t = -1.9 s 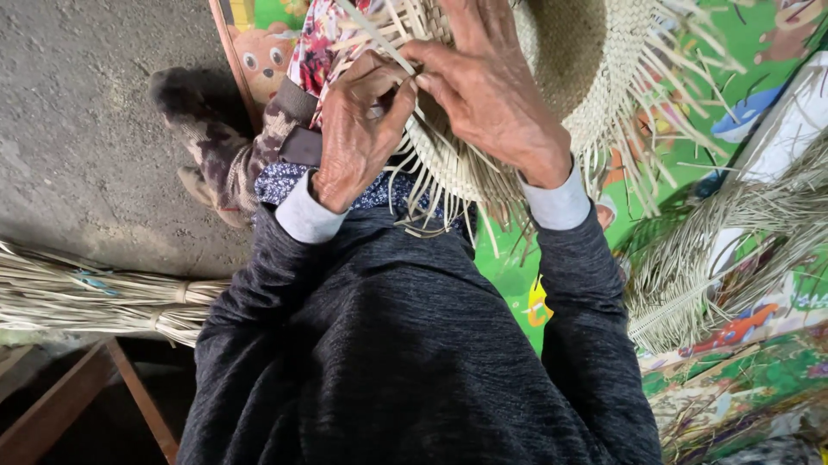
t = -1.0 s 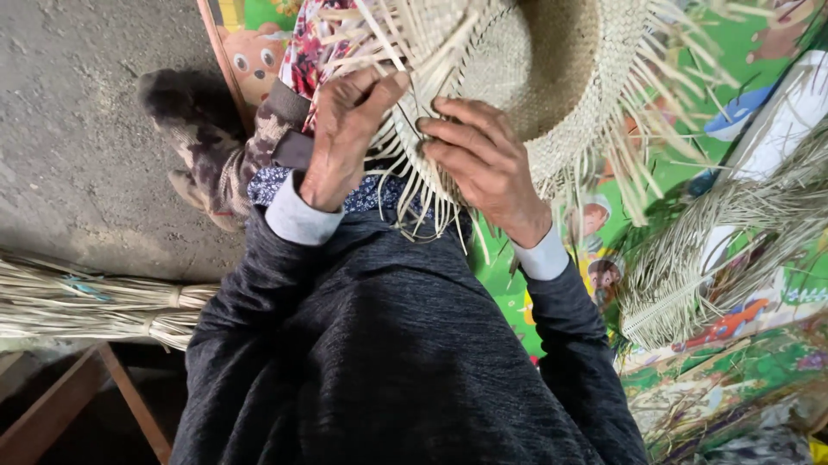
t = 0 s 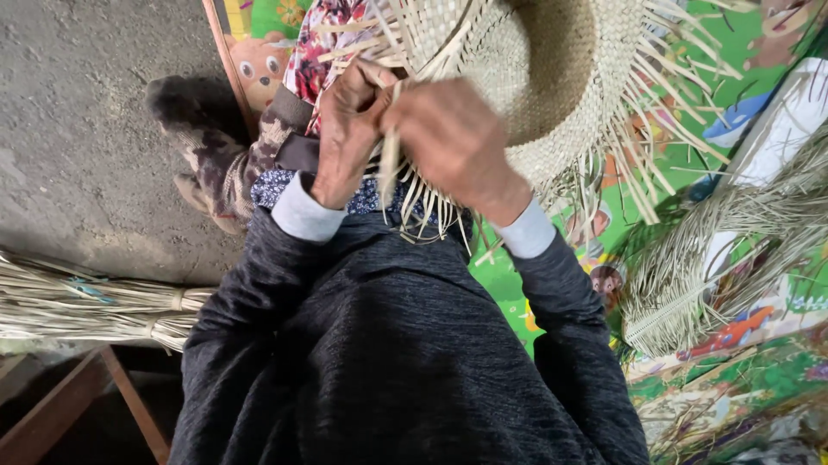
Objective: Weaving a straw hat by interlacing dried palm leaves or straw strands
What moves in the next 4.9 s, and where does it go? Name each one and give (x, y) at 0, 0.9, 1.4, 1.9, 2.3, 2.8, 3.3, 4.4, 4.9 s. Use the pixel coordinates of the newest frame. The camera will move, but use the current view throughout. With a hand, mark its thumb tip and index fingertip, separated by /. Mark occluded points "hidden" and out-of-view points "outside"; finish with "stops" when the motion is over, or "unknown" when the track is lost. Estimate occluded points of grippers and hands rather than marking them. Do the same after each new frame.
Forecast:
left hand: (394, 86)/(391, 87) (394, 115)/(390, 120) (390, 102)/(387, 114) (383, 103)/(387, 111) (400, 104)/(399, 110) (394, 96)/(388, 122) (391, 97)/(393, 110) (395, 97)/(396, 106) (402, 86)/(389, 113)
right hand: (383, 120)/(391, 116) (401, 146)/(427, 130) (405, 93)/(410, 88) (405, 81)/(415, 82) (406, 81)/(417, 85) (484, 57)/(498, 13) (391, 84)/(391, 64) (397, 82)/(406, 74) (400, 68)/(410, 61)

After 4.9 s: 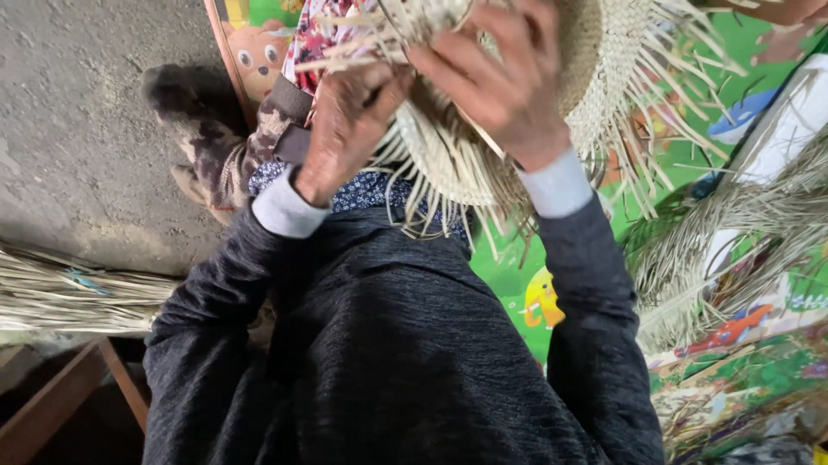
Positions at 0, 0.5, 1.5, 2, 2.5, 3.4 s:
partly woven straw hat: (546, 65) (545, 66) (550, 54) (527, 44) (522, 45) (527, 51)
right hand: (405, 60)/(415, 52) (400, 49)/(409, 29) (416, 140)/(417, 103) (360, 54)/(374, 46) (366, 52)/(370, 48) (368, 54)/(371, 48)

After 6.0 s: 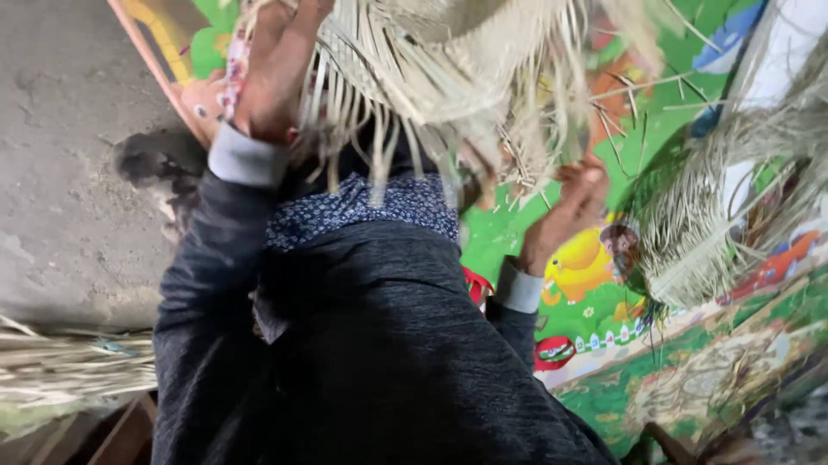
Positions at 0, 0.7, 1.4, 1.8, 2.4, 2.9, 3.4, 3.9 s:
partly woven straw hat: (446, 45) outside outside (431, 15) (475, 76) (436, 67) (438, 78) (455, 66)
left hand: outside (378, 24)/(375, 39) (304, 31)/(293, 89) (326, 49)/(310, 52) (380, 99)/(355, 123) (338, 79)/(289, 122) (353, 71)/(337, 92) (372, 82)/(337, 98)
right hand: (591, 173)/(582, 162) (549, 134)/(522, 113) (660, 188)/(648, 159) (392, 95)/(394, 58) (410, 131)/(433, 119) (473, 136)/(456, 127) (441, 136)/(444, 128) (413, 113)/(423, 71)

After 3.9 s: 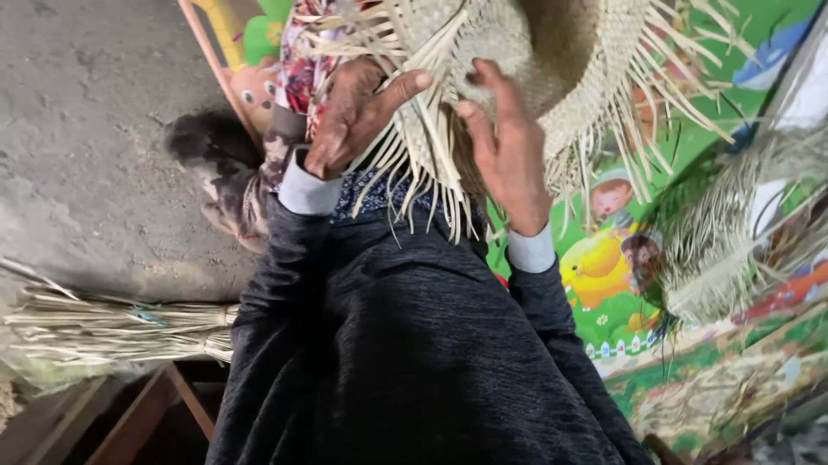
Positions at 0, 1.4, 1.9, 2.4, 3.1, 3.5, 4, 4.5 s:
partly woven straw hat: (511, 65) (501, 86) (494, 68) (503, 62) (502, 49) (530, 79) (550, 149) (412, 65)
left hand: (428, 74)/(392, 87) (399, 122)/(380, 152) (399, 110)/(384, 138) (405, 155)/(386, 146) (365, 227)/(403, 192) (413, 255)/(431, 225) (431, 311)/(441, 301) (367, 213)/(349, 184)
right hand: (466, 108)/(476, 67) (435, 139)/(422, 111) (428, 118)/(414, 110) (430, 106)/(419, 90) (402, 194)/(395, 173) (412, 189)/(404, 168) (429, 168)/(424, 142) (399, 112)/(399, 74)

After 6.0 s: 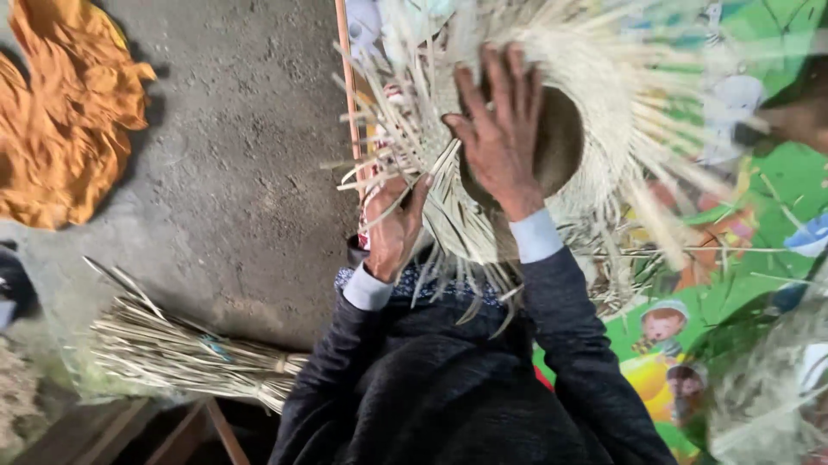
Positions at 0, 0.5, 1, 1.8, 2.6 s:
partly woven straw hat: (524, 145) (514, 167) (547, 182) (552, 176) (550, 167)
left hand: (427, 180)/(420, 193) (420, 177)/(419, 184) (487, 223)/(483, 215) (428, 189)/(432, 184) (432, 190)/(430, 187)
right hand: (444, 114)/(464, 66) (508, 167)/(505, 152) (502, 237)/(509, 202) (468, 145)/(473, 129) (430, 175)/(439, 168)

